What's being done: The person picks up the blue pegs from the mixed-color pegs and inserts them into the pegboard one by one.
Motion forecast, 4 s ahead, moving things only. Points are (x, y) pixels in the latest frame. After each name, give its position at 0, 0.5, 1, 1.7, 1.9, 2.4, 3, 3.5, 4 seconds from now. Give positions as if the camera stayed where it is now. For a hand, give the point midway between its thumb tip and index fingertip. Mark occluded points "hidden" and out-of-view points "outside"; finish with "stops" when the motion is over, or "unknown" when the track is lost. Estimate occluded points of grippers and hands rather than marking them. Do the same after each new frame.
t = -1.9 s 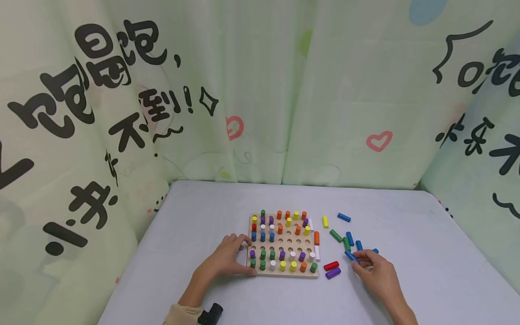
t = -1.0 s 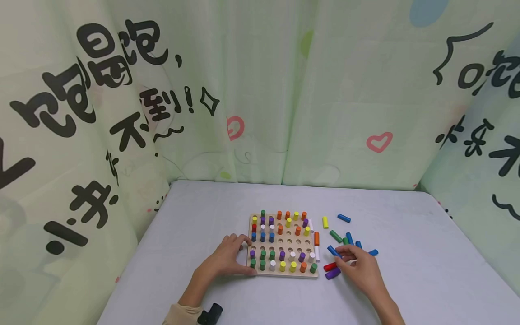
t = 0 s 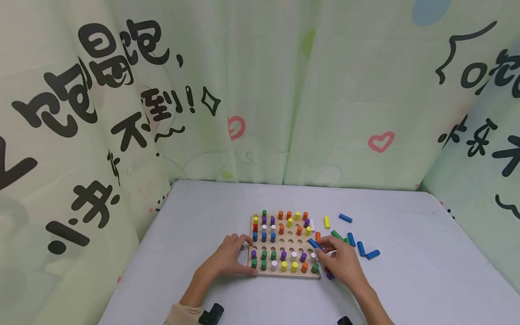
blue wooden peg: (314, 245) (307, 242) (300, 241) (290, 239) (288, 239) (286, 239) (283, 238) stops
right hand: (322, 244) (314, 242) (307, 242) (298, 240) (295, 240) (294, 236) (291, 233) (301, 234) (310, 235)

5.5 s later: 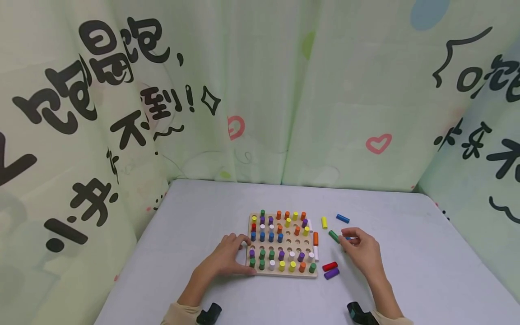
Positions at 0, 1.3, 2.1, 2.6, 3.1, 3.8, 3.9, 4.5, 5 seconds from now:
blue wooden peg: hidden (349, 238) (347, 239) (345, 237) (337, 237) (321, 239) (319, 240) (310, 241) (303, 241)
right hand: (345, 234) (354, 238) (354, 239) (350, 238) (343, 237) (328, 239) (326, 240) (317, 241) (310, 241)

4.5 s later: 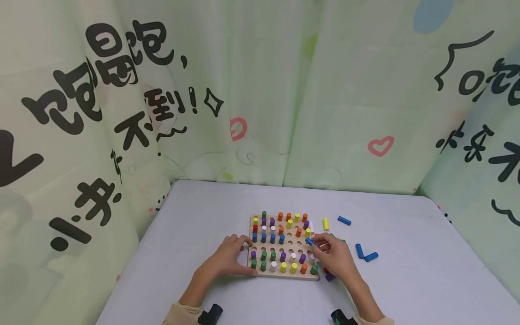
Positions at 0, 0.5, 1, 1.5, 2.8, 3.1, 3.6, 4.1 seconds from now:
blue wooden peg: (311, 243) (304, 243) (298, 243) (295, 243) (291, 240) stops
right hand: (318, 243) (311, 243) (305, 243) (302, 241) (307, 239) (316, 239) (331, 240) (342, 242)

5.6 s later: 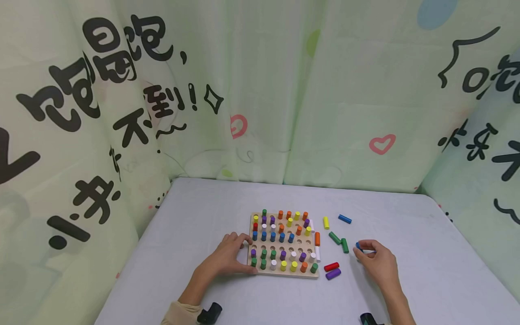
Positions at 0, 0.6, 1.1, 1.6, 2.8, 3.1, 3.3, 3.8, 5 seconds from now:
blue wooden peg: (359, 246) (357, 248) (355, 248) (355, 247) (331, 244) (324, 245) (322, 246) (314, 244) (303, 242)
right hand: (362, 245) (363, 247) (362, 248) (361, 247) (338, 245) (332, 245) (329, 246) (322, 245) (312, 237)

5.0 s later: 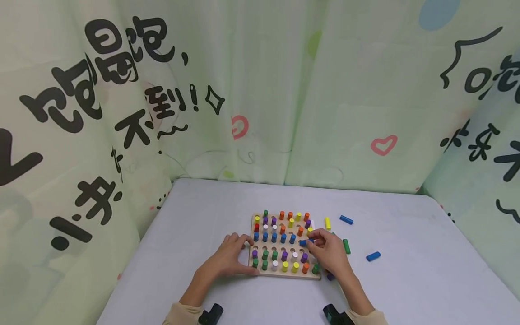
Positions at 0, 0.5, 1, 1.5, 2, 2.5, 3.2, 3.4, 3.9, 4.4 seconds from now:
right hand: (313, 238) (311, 235) (313, 237) (320, 240) (330, 241) (344, 242) (361, 247) (366, 249) (376, 251) (379, 251)

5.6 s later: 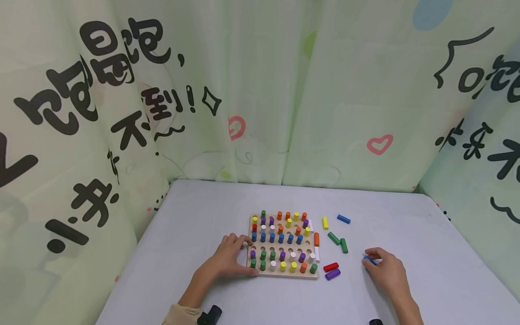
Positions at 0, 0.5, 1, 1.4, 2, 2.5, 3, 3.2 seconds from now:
blue wooden peg: (370, 260) (365, 256) (356, 260) (349, 260) (340, 255) (331, 247) (323, 244) (320, 243)
right hand: (370, 254) (366, 251) (358, 250) (352, 247) (345, 242) (339, 241) (331, 240) (328, 239)

